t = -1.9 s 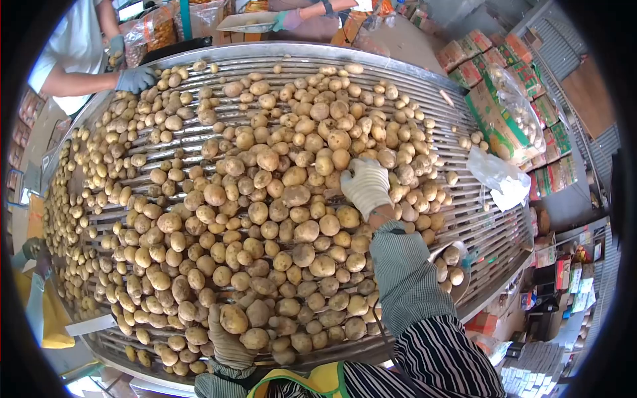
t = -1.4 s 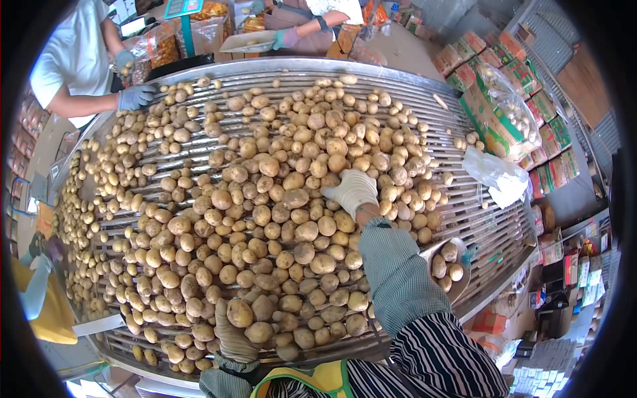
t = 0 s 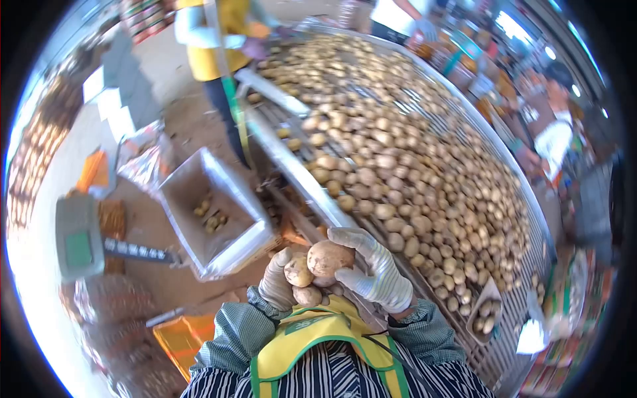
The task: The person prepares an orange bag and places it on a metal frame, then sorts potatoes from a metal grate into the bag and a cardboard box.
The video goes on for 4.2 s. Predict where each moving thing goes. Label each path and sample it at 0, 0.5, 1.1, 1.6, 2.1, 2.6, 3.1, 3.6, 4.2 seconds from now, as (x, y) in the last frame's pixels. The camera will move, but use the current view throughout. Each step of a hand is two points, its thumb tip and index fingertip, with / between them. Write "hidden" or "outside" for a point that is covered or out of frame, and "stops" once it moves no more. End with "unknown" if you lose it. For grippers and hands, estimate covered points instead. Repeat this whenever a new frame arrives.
handful of potatoes: (304, 280) (197, 335) (192, 352) hidden hidden hidden hidden hidden hidden
large brown potato: (330, 258) (196, 318) (192, 340) hidden hidden hidden hidden hidden hidden
large yellow potato: hidden hidden hidden hidden hidden hidden hidden (480, 252) (449, 247)
left hand: (278, 250)/(337, 260) (167, 323)/(201, 309) (177, 364)/(185, 364) (230, 274)/(233, 274) (432, 286)/(440, 276) (416, 251)/(424, 243) (448, 241)/(449, 251) (447, 245)/(446, 255) (451, 231)/(448, 247)
right hand: (337, 276)/(334, 236) (207, 334)/(188, 305) (180, 351)/(173, 333) (349, 287)/(350, 279) (446, 289)/(453, 287) (447, 267)/(452, 259) (488, 236)/(490, 233) (475, 259)/(479, 250) (470, 242)/(477, 239)

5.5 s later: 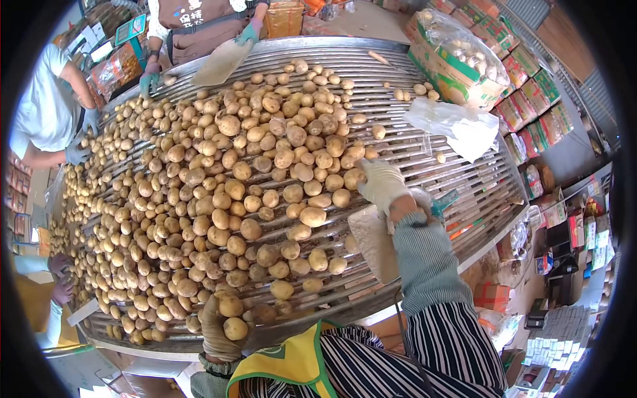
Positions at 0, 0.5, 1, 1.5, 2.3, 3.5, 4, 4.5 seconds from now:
round yellow potato: (235, 328) (236, 332) (234, 347) (240, 344) (237, 382) outside hidden hidden
large yellow potato: (230, 304) (225, 305) (210, 325) (219, 322) (213, 362) outside hidden hidden
large oblong potato: (354, 179) (345, 190) (240, 325) (249, 322) (242, 364) outside hidden hidden
oval tan potato: hidden hidden (299, 231) (309, 213) (222, 347) outside hidden hidden
left hand: (206, 294)/(233, 296) (201, 298)/(230, 293) (185, 313)/(216, 298) (189, 312)/(228, 295) (179, 357)/(206, 327) outside outside (186, 376)/(189, 368)
right hand: (356, 185)/(363, 167) (346, 192)/(347, 185) (250, 289)/(251, 276) (307, 239)/(310, 213) (236, 340)/(222, 326) outside outside/(218, 397) (137, 316)/(135, 308)

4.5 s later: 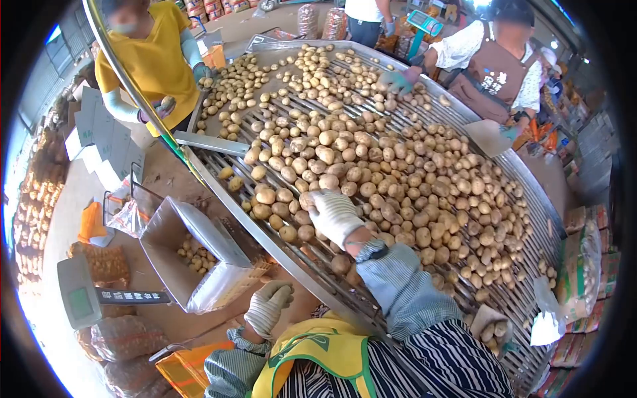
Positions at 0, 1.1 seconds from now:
round brown potato: (308, 201) (279, 263)
left hand: (286, 288)/(291, 285) (279, 242)/(292, 253)
right hand: (311, 208)/(313, 201) (305, 200)/(304, 182)

